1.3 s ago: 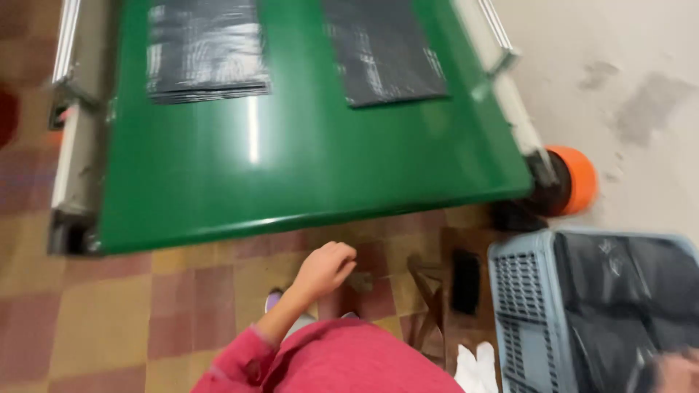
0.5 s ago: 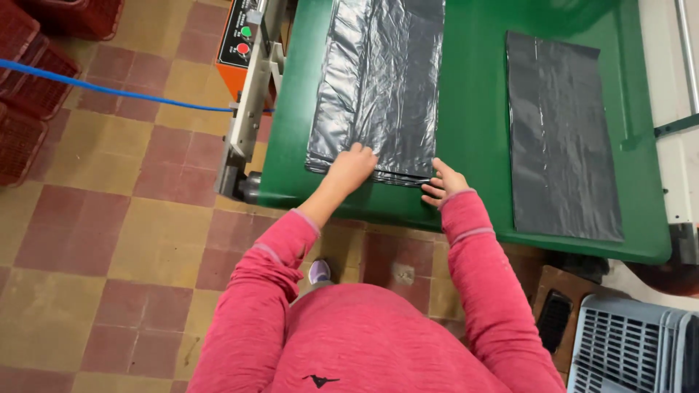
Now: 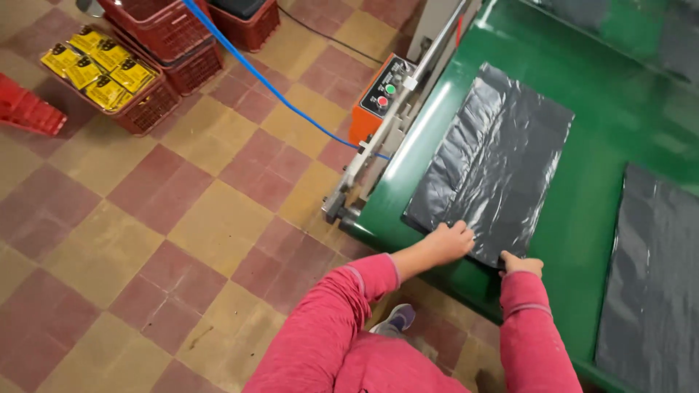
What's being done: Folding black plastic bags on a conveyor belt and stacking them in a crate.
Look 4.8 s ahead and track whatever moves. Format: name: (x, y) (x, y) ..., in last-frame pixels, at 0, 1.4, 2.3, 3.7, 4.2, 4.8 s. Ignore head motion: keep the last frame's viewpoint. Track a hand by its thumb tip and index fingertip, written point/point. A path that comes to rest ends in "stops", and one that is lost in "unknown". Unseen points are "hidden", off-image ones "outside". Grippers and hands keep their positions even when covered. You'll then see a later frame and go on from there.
black plastic bag bundle: (494, 164) (475, 208) (480, 202) (428, 206) stops
black plastic bag bundle: (655, 284) (655, 284) (655, 284) (687, 258) (674, 246) (610, 210)
left hand: (463, 246)/(460, 245) (468, 145)/(463, 141) (462, 179)/(451, 158) (603, 331)/(628, 312) (614, 260)/(607, 259) (610, 156)/(596, 146)
right hand: (503, 251)/(525, 260) (526, 182)/(545, 166) (528, 234)/(531, 227) (600, 341)/(619, 317) outside (647, 182)/(656, 172)

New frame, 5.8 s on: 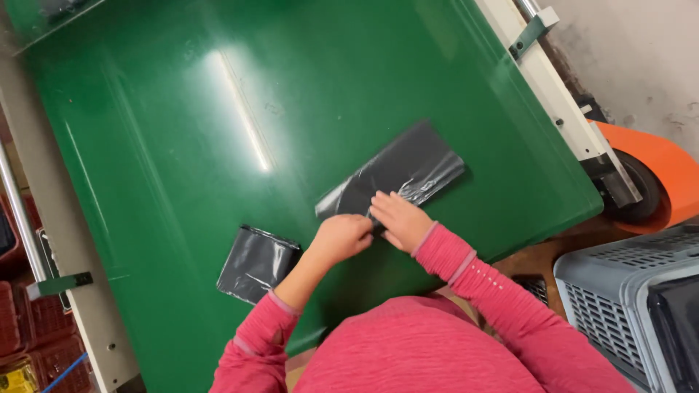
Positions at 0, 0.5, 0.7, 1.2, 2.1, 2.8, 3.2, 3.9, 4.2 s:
black plastic bag bundle: (258, 265) (258, 265) (258, 265) (304, 282) (290, 253) (645, 355) hidden hidden hidden
black plastic bag bundle: (395, 175) (413, 198) (419, 206) (274, 301) (311, 319) outside outside hidden hidden
black plastic bag bundle: hidden hidden hidden hidden hidden hidden (197, 209) (113, 312) (172, 253)
left hand: (367, 237)/(364, 233) (388, 180)/(377, 187) (395, 191)/(380, 186) (242, 307)/(228, 303) (294, 291)/(286, 272) outside outside outside/(180, 386) (186, 365)/(183, 362)
right hand: (388, 232)/(374, 208) (432, 217)/(424, 207) (434, 220)/(428, 211) (303, 307)/(304, 277) (315, 325)/(329, 281) outside outside (304, 308)/(309, 292) (290, 284)/(305, 283)

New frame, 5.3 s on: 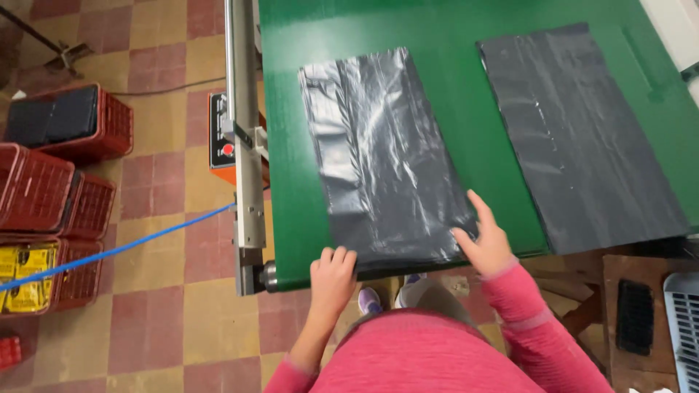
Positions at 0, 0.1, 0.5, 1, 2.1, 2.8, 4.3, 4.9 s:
black plastic bag bundle: (384, 164) (393, 173) (385, 171) (386, 175) (406, 180) (390, 188) (378, 187) (378, 187)
black plastic bag bundle: (577, 136) (577, 136) (577, 136) (577, 136) (577, 136) (577, 136) (540, 106) (550, 99)
left hand: (354, 273)/(355, 256) (351, 275)/(354, 260) (335, 145)/(330, 142) (331, 135)/(319, 133) (384, 214)/(381, 212) (392, 167)/(371, 173) (512, 62)/(498, 57) (501, 86)/(491, 85)
right hand: (455, 231)/(468, 196) (484, 237)/(487, 211) (467, 112)/(445, 131) (398, 123)/(399, 104) (411, 223)/(401, 200) (427, 205)/(428, 206) (560, 55)/(565, 42) (600, 103)/(596, 95)

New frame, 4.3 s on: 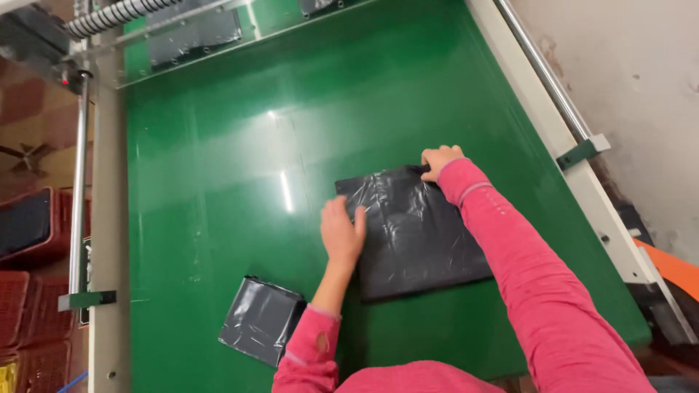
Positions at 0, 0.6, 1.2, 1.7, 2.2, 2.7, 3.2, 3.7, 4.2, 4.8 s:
black plastic bag bundle: (262, 320) (262, 320) (262, 320) (262, 320) (262, 320) (315, 377) outside outside hidden hidden
black plastic bag bundle: (415, 231) (410, 249) (434, 313) (455, 340) outside outside outside outside outside hidden
left hand: (361, 211)/(347, 204) (339, 263)/(337, 248) (401, 320)/(396, 334) (428, 347)/(408, 336) outside outside outside outside outside outside
right hand: (422, 180)/(424, 164) (451, 273)/(444, 267) (429, 369)/(420, 357) (475, 367)/(473, 365) outside outside outside outside outside outside

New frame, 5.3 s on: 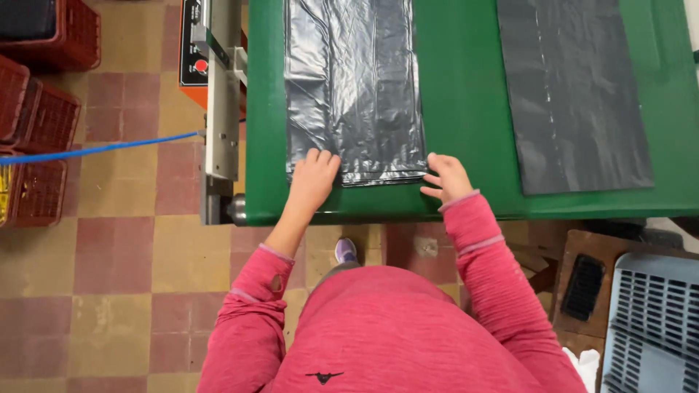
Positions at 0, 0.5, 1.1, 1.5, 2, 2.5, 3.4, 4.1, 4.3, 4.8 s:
black plastic bag bundle: (353, 82) (330, 62) (362, 89) (360, 105) (352, 126) (354, 116) (378, 153) (357, 157) stops
black plastic bag bundle: (572, 87) (572, 87) (572, 87) (572, 87) (572, 87) (572, 87) (572, 87) (635, 56) (637, 58) (615, 46)
left hand: (329, 171)/(334, 162) (317, 175)/(319, 171) (298, 174)/(303, 159) (296, 57)/(291, 53) (309, 75)/(297, 64) (269, 86)/(294, 88) (372, 124)/(358, 136) (527, 185)/(536, 164) (520, 177)/(525, 169) (563, 180)/(566, 149)
right hand: (432, 155)/(433, 155) (388, 135)/(413, 144) (456, 159)/(443, 170) (424, 44)/(413, 67) (376, 68)/(379, 56) (392, 134)/(391, 123) (396, 172)/(395, 167) (527, 182)/(539, 169) (572, 173)/(595, 154) (637, 137)/(655, 129)

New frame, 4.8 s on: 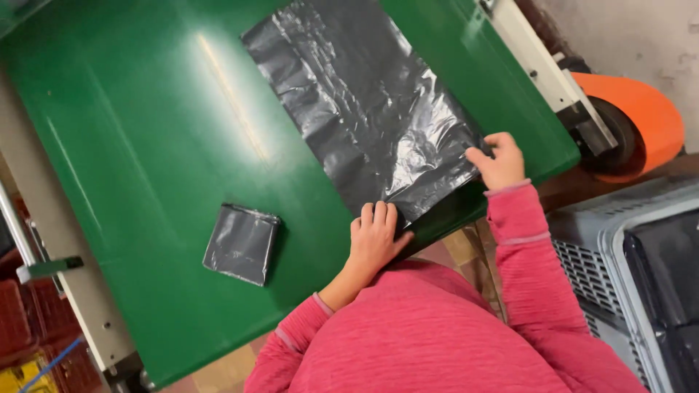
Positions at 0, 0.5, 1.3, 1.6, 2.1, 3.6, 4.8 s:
black plastic bag bundle: (241, 243) (241, 243) (241, 243) (241, 243) (241, 243) (296, 239) (641, 245)
black plastic bag bundle: (363, 109) (359, 125) (349, 129) (352, 156) (363, 170) (272, 238) (689, 263)
left hand: (404, 234)/(390, 205) (308, 156)/(304, 149) (268, 115)/(302, 114) (264, 139)/(290, 135) (329, 214)/(325, 212) (240, 238)/(213, 233) (388, 315)/(381, 301)
right hand: (470, 154)/(486, 137) (470, 122)/(456, 118) (379, 86)/(381, 71) (404, 176)/(396, 169) (371, 215)/(359, 188) (276, 250)/(281, 234) outside

